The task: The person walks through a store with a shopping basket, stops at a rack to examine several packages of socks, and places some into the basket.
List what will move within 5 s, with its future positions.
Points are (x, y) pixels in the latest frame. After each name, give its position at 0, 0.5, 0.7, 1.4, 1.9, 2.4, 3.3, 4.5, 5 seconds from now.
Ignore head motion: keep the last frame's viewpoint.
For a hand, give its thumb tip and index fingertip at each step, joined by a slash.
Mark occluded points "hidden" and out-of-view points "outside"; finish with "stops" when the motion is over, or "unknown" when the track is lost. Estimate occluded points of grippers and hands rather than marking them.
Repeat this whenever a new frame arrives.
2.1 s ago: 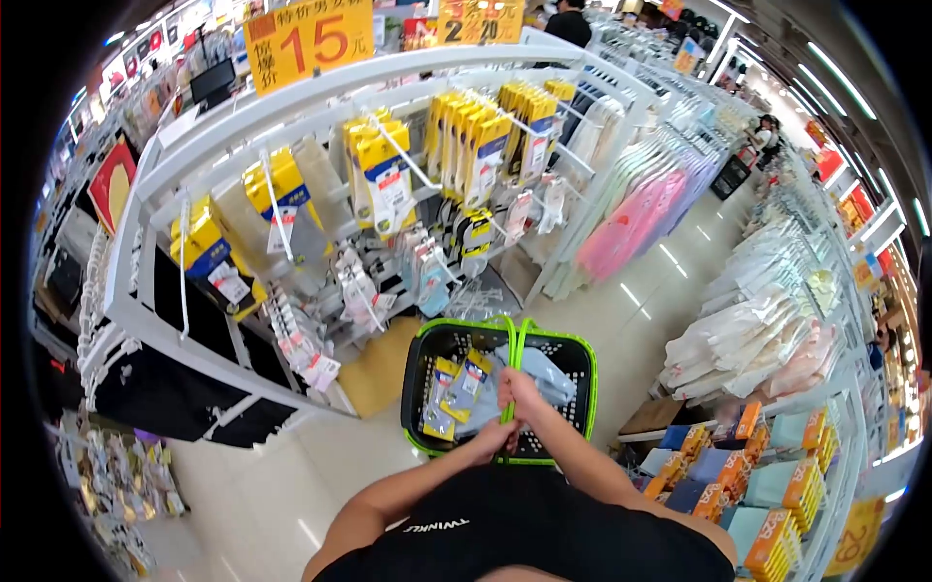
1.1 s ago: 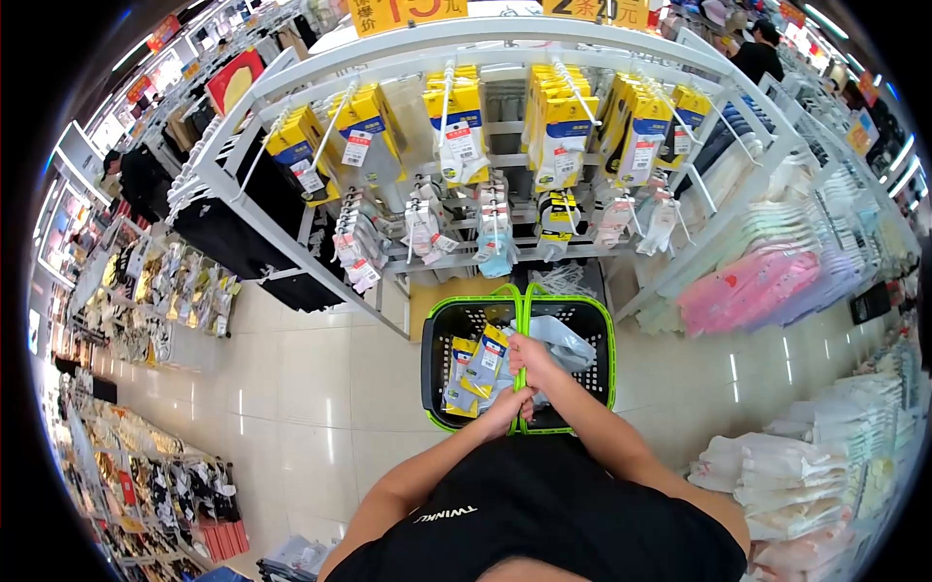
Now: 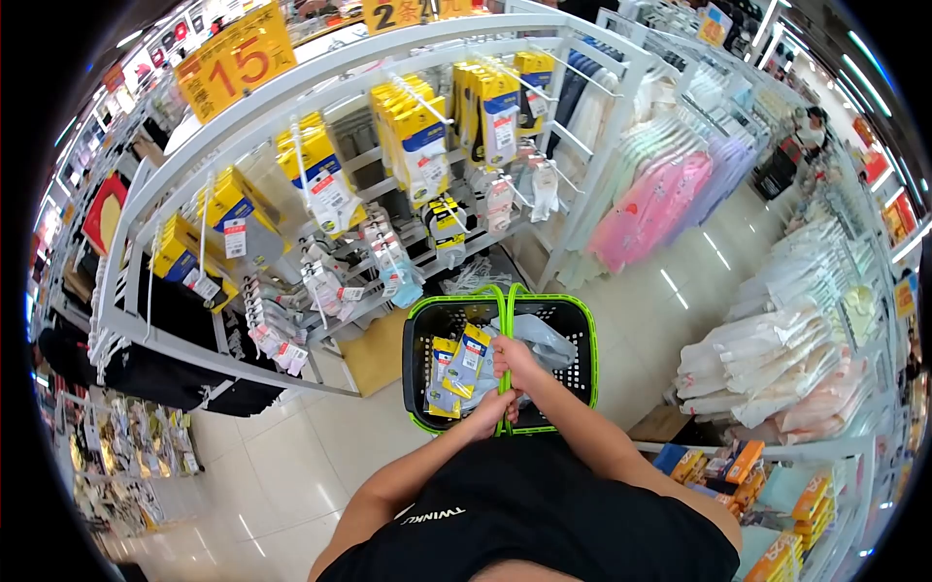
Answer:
black shopping basket with green handles: (501, 362) (541, 359) (548, 351) (487, 364) (451, 378) (447, 377) (454, 367) stops
yellow pack of light blue socks: (467, 361) (467, 361) (467, 361) (467, 361) (467, 361) (467, 361) (467, 361) (428, 362) (413, 348)
yellow pack of light blue socks: (443, 380) (443, 380) (443, 380) (443, 380) (443, 380) (443, 380) (443, 380) (418, 375) (405, 361)
left hand: (517, 396)/(522, 397) (558, 385)/(560, 389) (565, 378)/(566, 380) (510, 378)/(513, 382) (470, 386)/(472, 391) (460, 386)/(462, 394) (456, 371)/(458, 374) (428, 392)/(425, 394) (424, 389)/(422, 388)
right hand: (492, 341)/(500, 349) (543, 331)/(549, 340) (550, 325)/(558, 335) (472, 339)/(482, 343) (431, 357)/(441, 361) (427, 362)/(434, 366) (444, 353)/(449, 355) (456, 356)/(459, 356) (468, 365)/(477, 355)

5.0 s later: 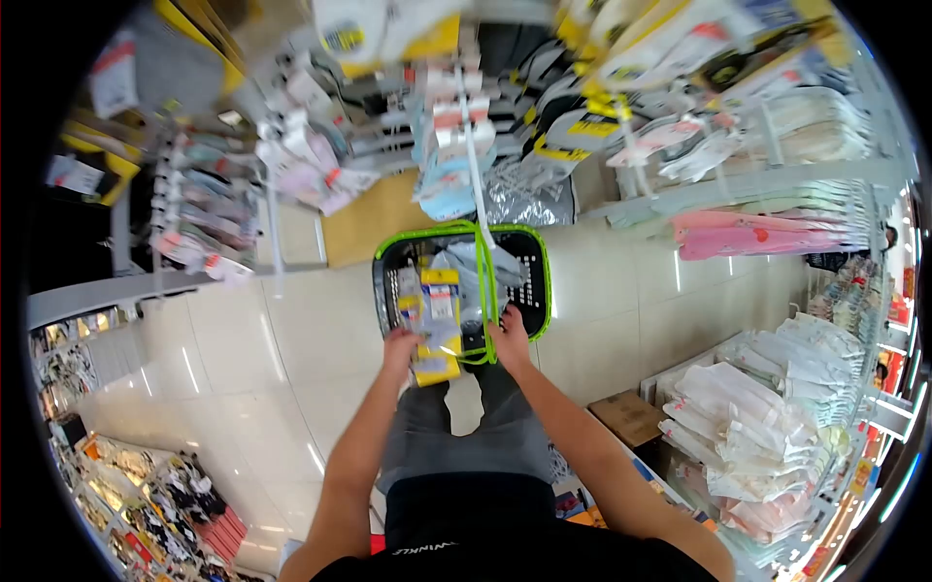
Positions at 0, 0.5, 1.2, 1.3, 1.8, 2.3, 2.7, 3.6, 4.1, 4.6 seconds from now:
yellow pack of light blue socks: (440, 316) (458, 330) (575, 230) (589, 217) (617, 138) (693, 141) (695, 150) (652, 186) (553, 257) (544, 266)
yellow pack of light blue socks: (417, 320) (437, 354) (559, 257) (571, 246) (585, 168) (585, 147) (555, 145) (512, 197) (477, 262) (476, 281)
left hand: (424, 339)/(420, 334) (442, 425)/(433, 423) (683, 376)/(675, 337) (715, 369)/(704, 318) (834, 403)/(854, 335) (837, 429)/(847, 343) (813, 425)/(799, 329) (726, 391)/(685, 308) (619, 369)/(597, 328) (606, 385)/(586, 345)
right hand: (494, 322)/(508, 309) (489, 386)/(478, 374) (722, 322)/(719, 281) (754, 315)/(750, 273) (855, 331)/(860, 267) (889, 340)/(892, 293) (884, 320)/(882, 279) (832, 305)/(823, 269) (727, 328)/(716, 302) (701, 332)/(690, 310)

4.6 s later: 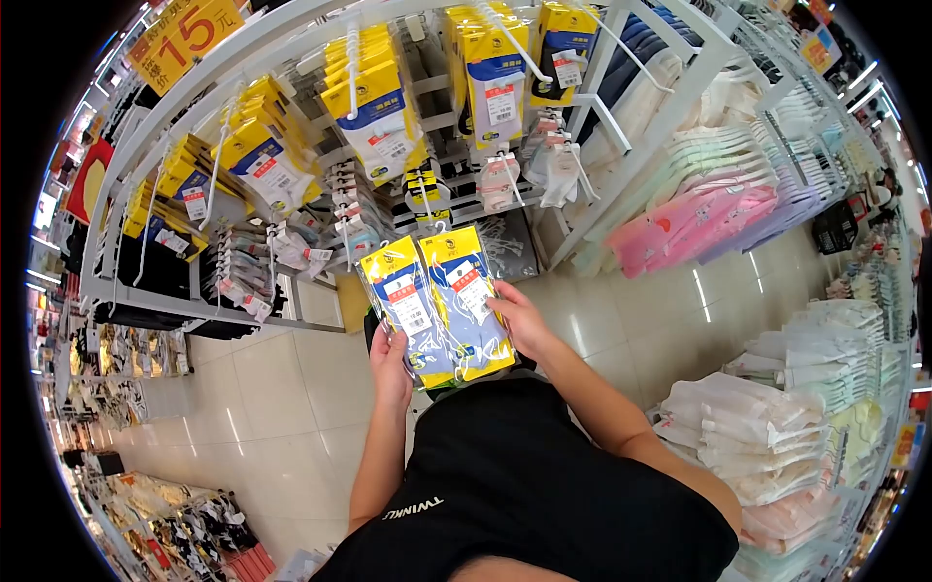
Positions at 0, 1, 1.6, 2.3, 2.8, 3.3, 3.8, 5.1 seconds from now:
yellow pack of light blue socks: (469, 301) (420, 324) (349, 346) (369, 335) (370, 320) (373, 324) (377, 328) (522, 265)
yellow pack of light blue socks: (408, 313) (367, 347) (309, 367) (326, 346) (325, 334) (314, 335) (319, 335) (451, 270)
left hand: (401, 331)/(397, 314) (362, 366)/(357, 350) (306, 389)/(301, 375) (317, 364)/(317, 349) (314, 354)/(314, 337) (301, 358)/(301, 342) (309, 361)/(306, 341) (438, 298)/(427, 277)
right hand: (490, 300)/(482, 288) (437, 320)/(433, 307) (363, 340)/(357, 328) (384, 335)/(381, 323) (389, 323)/(384, 310) (392, 327)/(388, 313) (399, 333)/(398, 317) (548, 271)/(540, 255)

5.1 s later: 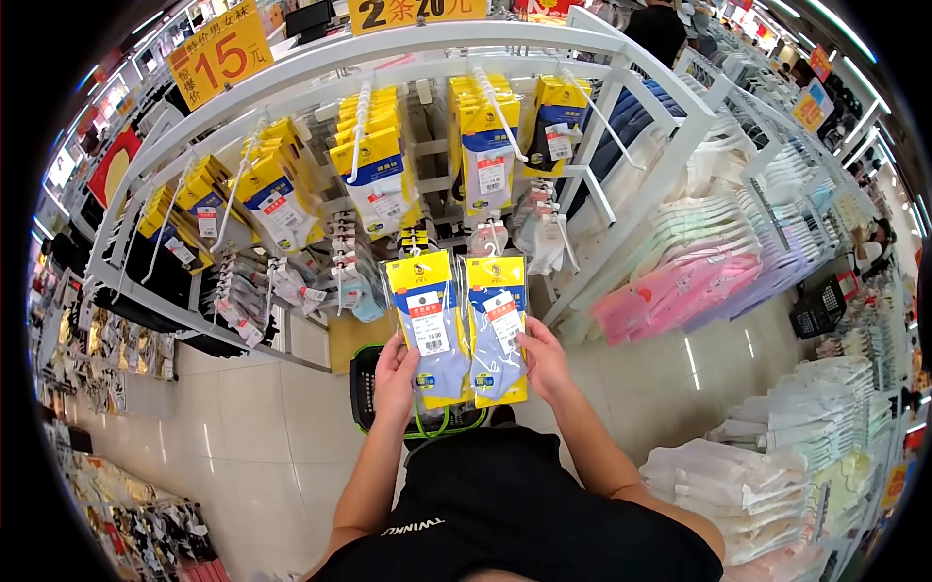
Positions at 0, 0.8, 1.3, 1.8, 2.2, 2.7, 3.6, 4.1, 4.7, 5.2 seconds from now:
yellow pack of light blue socks: (497, 329) (485, 320) (473, 325) (470, 328) (469, 325) (468, 320) (457, 323) (442, 326) (424, 326) (414, 323)
yellow pack of light blue socks: (430, 327) (420, 328) (409, 336) (409, 334) (408, 332) (408, 330) (398, 334) (386, 342) (374, 347) (367, 344)
left hand: (415, 351)/(408, 331) (405, 353)/(398, 334) (396, 361)/(389, 342) unknown
right hand: (520, 336)/(514, 320) (511, 325)/(503, 310) (500, 330)/(493, 314) (494, 336)/(489, 316) (490, 337)/(487, 315) (486, 336)/(485, 312) (474, 337)/(474, 312) (460, 341)/(459, 314) (443, 337)/(440, 313) (434, 330)/(428, 308)

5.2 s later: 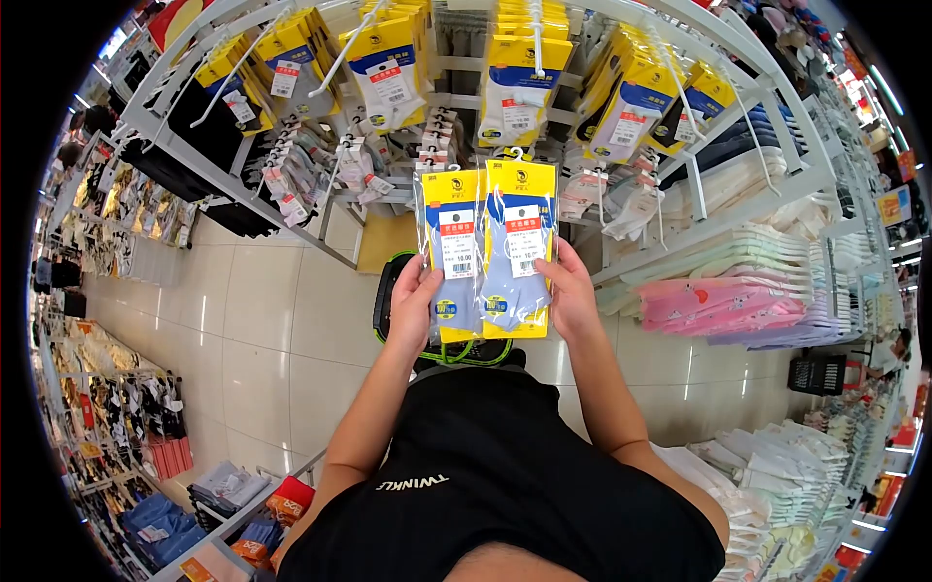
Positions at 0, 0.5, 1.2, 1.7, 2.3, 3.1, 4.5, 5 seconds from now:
yellow pack of light blue socks: (518, 247) (523, 241) (467, 256) (402, 267) (324, 265) (329, 223) (245, 203) (217, 144)
yellow pack of light blue socks: (454, 255) (453, 249) (416, 266) (363, 276) (296, 273) (304, 230) (225, 213) (203, 154)
left hand: (438, 271)/(438, 251) (424, 265)/(432, 248) (415, 281)/(412, 258) (375, 303)/(366, 270) (303, 295)/(300, 271) (254, 158)/(252, 145) (207, 188)/(207, 172) (182, 132)/(183, 117)
right hand: (540, 262)/(537, 237) (546, 256)/(543, 232) (490, 268)/(486, 244) (421, 281)/(419, 254) (333, 290)/(335, 264) (327, 249)/(335, 223) (260, 221)/(264, 194) (228, 162)/(233, 139)

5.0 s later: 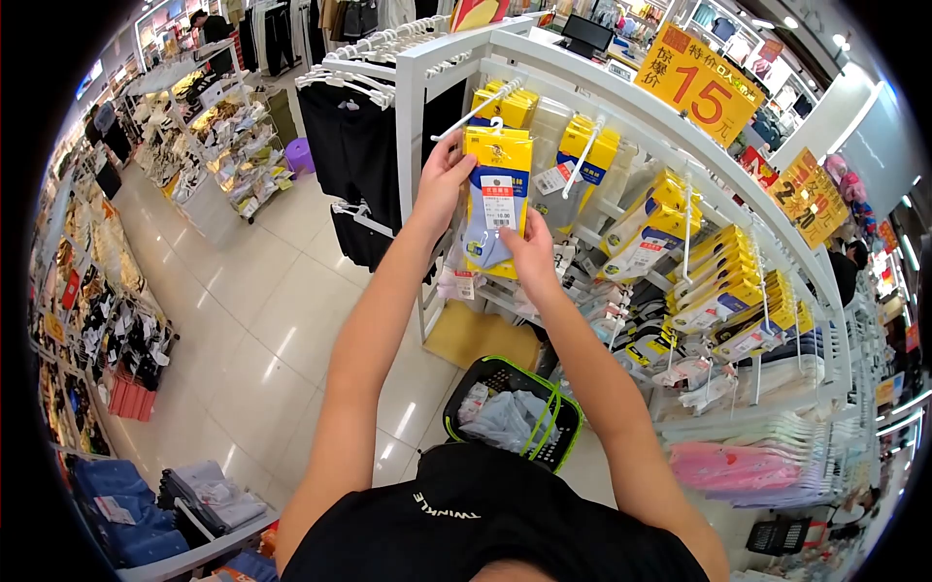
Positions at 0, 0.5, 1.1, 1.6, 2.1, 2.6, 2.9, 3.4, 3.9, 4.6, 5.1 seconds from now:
black shopping basket with green handles: (513, 416) (513, 416) (513, 416) (513, 416) (513, 416) (513, 416) (513, 416) (519, 419) (535, 418) (598, 453) (617, 471)
yellow pack of light blue socks: (497, 201) (497, 169) (492, 163) stops
yellow pack of light blue socks: (473, 196) (474, 163) (478, 156) hidden hidden hidden hidden hidden hidden hidden hidden
pale pink socks with price tag: (473, 403) (473, 403) (473, 403) (473, 403) (473, 403) (473, 403) (473, 403) (473, 403) (473, 403) (473, 403) (476, 443)
left hand: (473, 156)/(468, 135) (469, 131)/(467, 114) (478, 117)/(474, 109) (459, 234)/(448, 221) (466, 421)/(458, 417) (451, 405)/(443, 405) (481, 410)/(473, 407) (483, 423)/(475, 423) (481, 417)/(474, 415) (520, 425)/(537, 417) (522, 442)/(524, 432)
right hand: (501, 230)/(509, 207) (507, 198)/(514, 179) (498, 195)/(516, 184) (554, 384)/(556, 377) (543, 441)/(559, 442) (534, 423)/(552, 424) (538, 424)/(557, 424) (563, 420)/(546, 427) (546, 404)/(539, 416) (627, 444)/(622, 459) (647, 468)/(643, 482)

